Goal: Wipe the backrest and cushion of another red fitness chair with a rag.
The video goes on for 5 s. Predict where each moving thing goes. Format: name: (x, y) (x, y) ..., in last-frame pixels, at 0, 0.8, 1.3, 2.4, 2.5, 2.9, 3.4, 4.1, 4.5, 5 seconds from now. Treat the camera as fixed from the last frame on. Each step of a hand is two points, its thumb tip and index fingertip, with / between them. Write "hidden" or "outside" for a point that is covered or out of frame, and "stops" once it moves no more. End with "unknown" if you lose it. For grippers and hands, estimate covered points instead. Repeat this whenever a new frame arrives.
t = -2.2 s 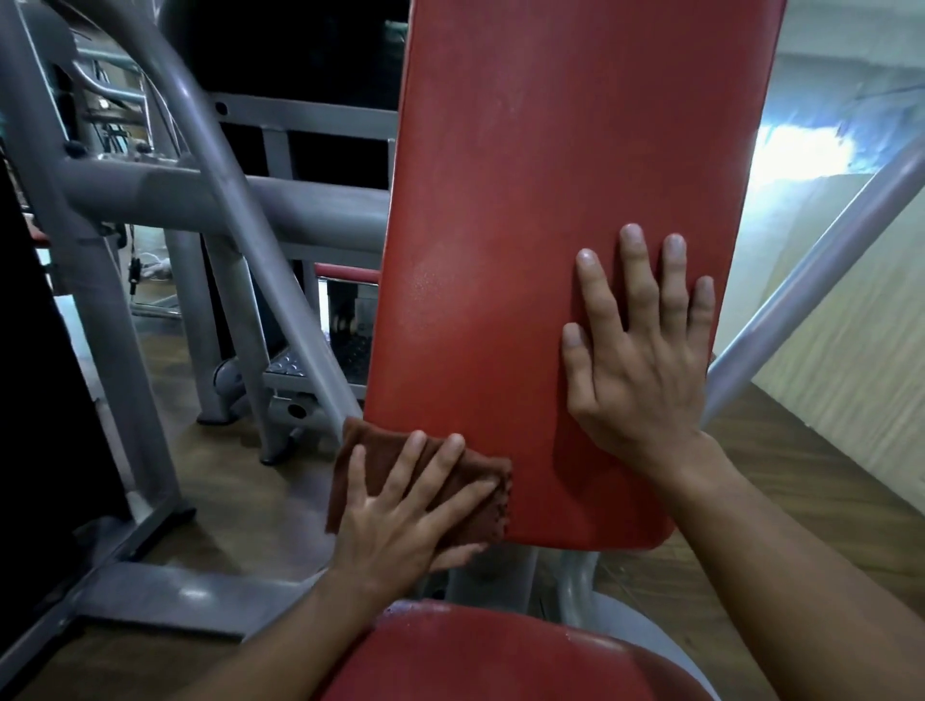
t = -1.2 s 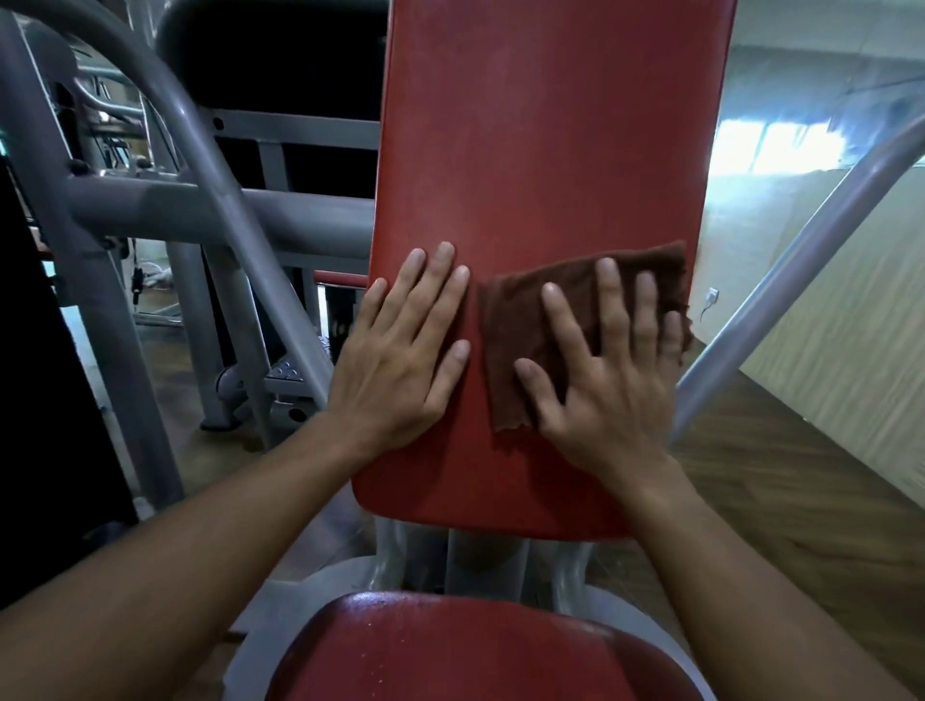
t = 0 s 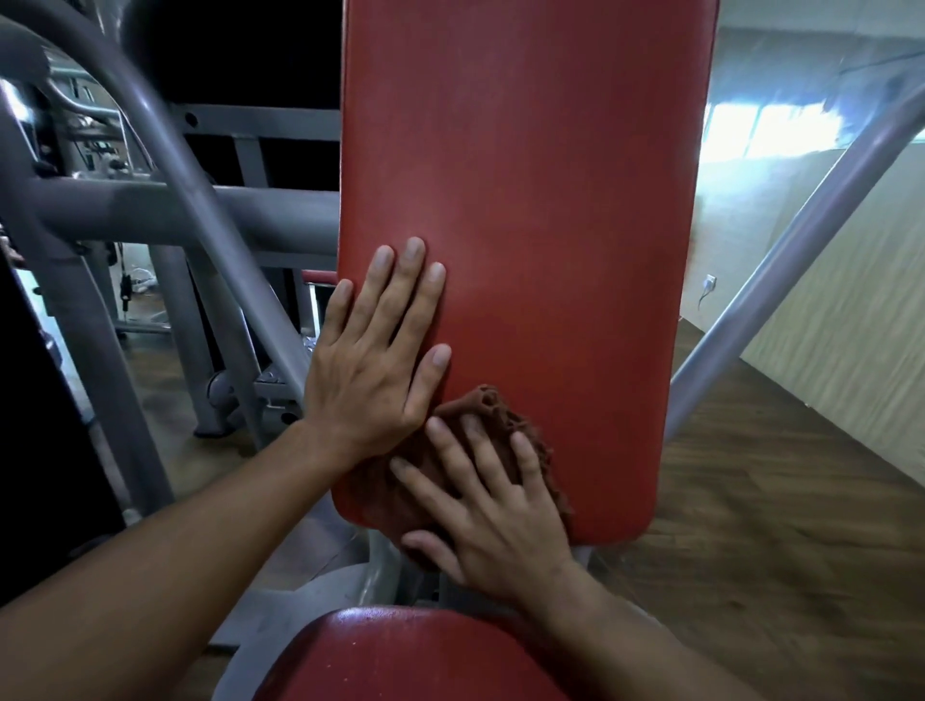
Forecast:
brown cleaning rag: (462, 477) (597, 312) (613, 318) (526, 688) (529, 681) (534, 672) outside outside outside outside
left hand: (438, 337)/(425, 259) (423, 338)/(411, 257) (427, 338)/(417, 261) (440, 689)/(433, 619) (434, 687)/(429, 616) outside/(426, 630) (427, 700)/(424, 627) (425, 700)/(423, 627) (421, 700)/(418, 624) outside/(411, 626)
right hand: (415, 515)/(410, 443) (534, 332)/(575, 250) (531, 320)/(569, 256) (468, 687)/(469, 620) (466, 674)/(476, 605) (472, 658)/(499, 611) outside/(487, 696) outside/(539, 692) outside outside

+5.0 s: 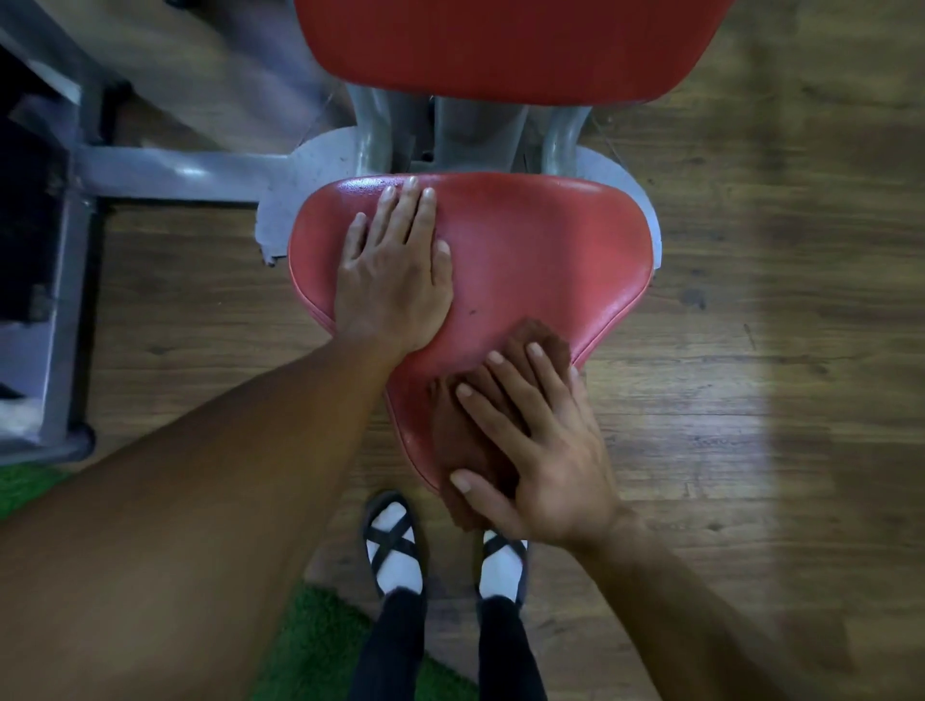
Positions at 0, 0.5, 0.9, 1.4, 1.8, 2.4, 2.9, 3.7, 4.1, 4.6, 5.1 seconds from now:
brown cleaning rag: (502, 419) (574, 230) (503, 220) (450, 238) (435, 225) (413, 221) (366, 247) (448, 350) (464, 424) (422, 305) (424, 269)
left hand: (437, 241)/(421, 184) (436, 237)/(421, 182) (422, 221)/(400, 173) (511, 216)/(485, 179) (493, 211)/(474, 158) (463, 214)/(434, 162) (409, 242)/(368, 189) (506, 322)/(466, 253) (526, 406)/(479, 339) (481, 265)/(437, 202) (389, 144)/(364, 84)
right hand: (454, 458)/(463, 383) (533, 222)/(549, 173) (439, 219)/(452, 169) (515, 224)/(508, 185) (520, 224)/(512, 183) (519, 222)/(514, 176) (511, 224)/(512, 174) (533, 227)/(534, 179) (505, 219)/(507, 173) (505, 225)/(505, 177) (447, 196)/(437, 190)

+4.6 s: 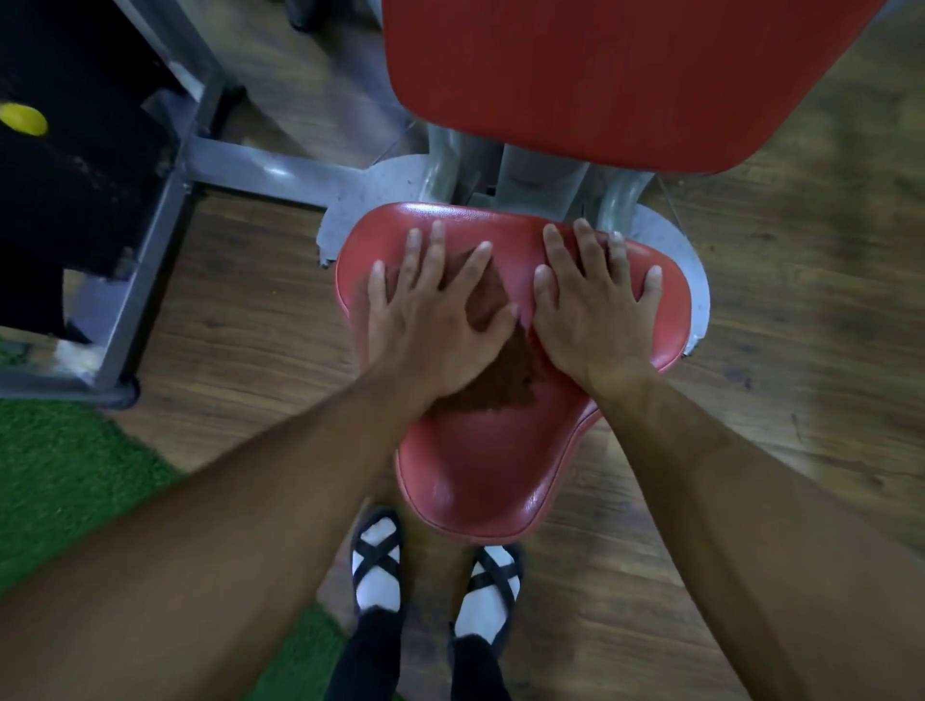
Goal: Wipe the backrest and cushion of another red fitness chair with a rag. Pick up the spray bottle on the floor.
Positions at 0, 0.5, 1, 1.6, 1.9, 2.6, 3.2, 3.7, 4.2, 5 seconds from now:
brown cleaning rag: (448, 332) (454, 299) (523, 259) (483, 369) (540, 308) (526, 310) (525, 411) outside outside outside
left hand: (511, 305)/(482, 238) (445, 180)/(433, 124) (440, 229)/(432, 193) (440, 237)/(433, 198) (440, 236)/(435, 197) (442, 239)/(434, 201) (453, 364)/(451, 316) unknown
right hand: (543, 271)/(552, 225) (488, 236)/(481, 228) (478, 245)/(502, 204) (432, 367)/(460, 307) (500, 287)/(525, 239) (462, 291)/(505, 242) (513, 402)/(517, 400) outside unknown

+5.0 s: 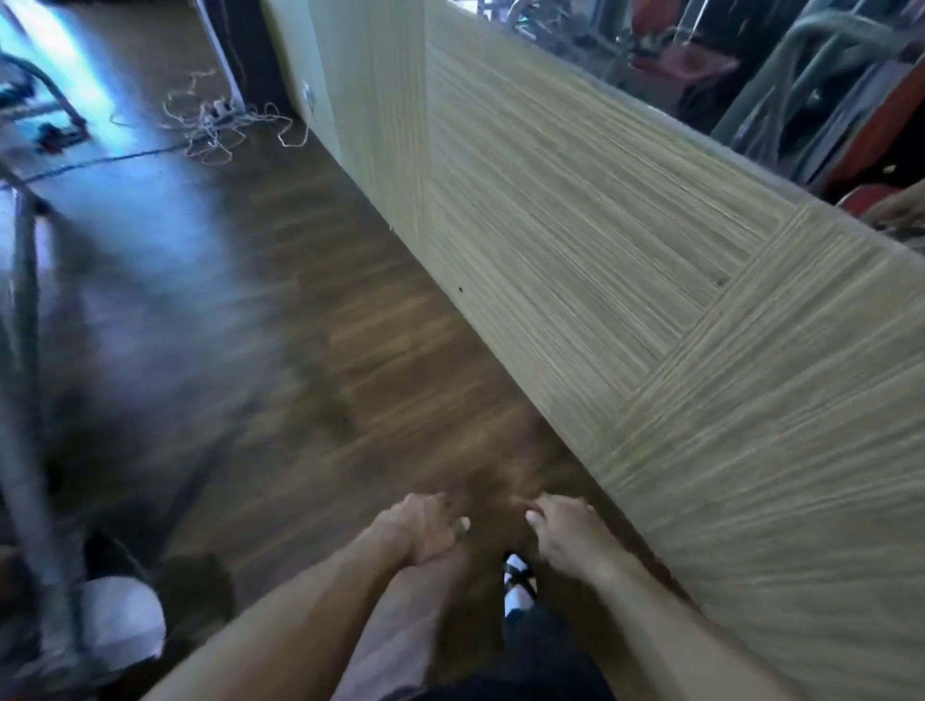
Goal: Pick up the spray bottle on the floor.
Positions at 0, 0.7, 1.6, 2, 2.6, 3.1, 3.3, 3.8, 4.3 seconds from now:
brown cleaning rag: (535, 510) (445, 284) (308, 131) (244, 87) (143, 38) (100, 4) (93, 2) outside outside
left hand: (468, 518)/(446, 520) (398, 297)/(386, 313) (275, 132)/(275, 147) (207, 73)/(203, 91) (114, 28)/(115, 45) outside/(65, 10) outside/(62, 2) outside outside
right hand: (530, 509)/(532, 510) (439, 279)/(441, 290) (303, 126)/(308, 137) (239, 83)/(245, 94) (137, 33)/(145, 43) (95, 0)/(101, 9) outside/(97, 8) outside outside

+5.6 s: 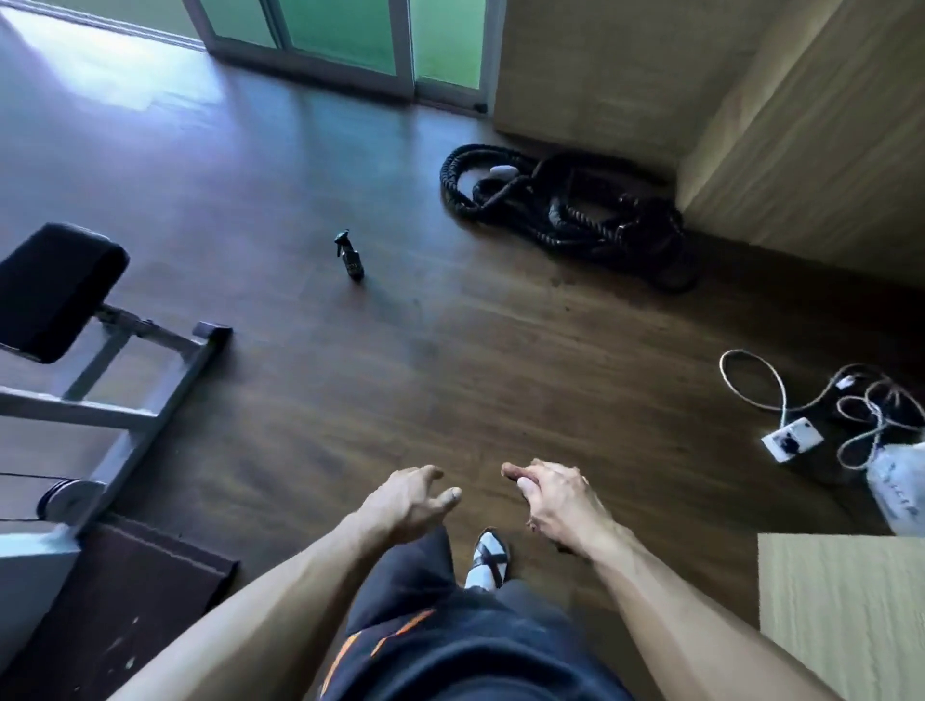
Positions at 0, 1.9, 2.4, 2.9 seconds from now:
brown cleaning rag: (526, 484) hidden hidden (335, 221)

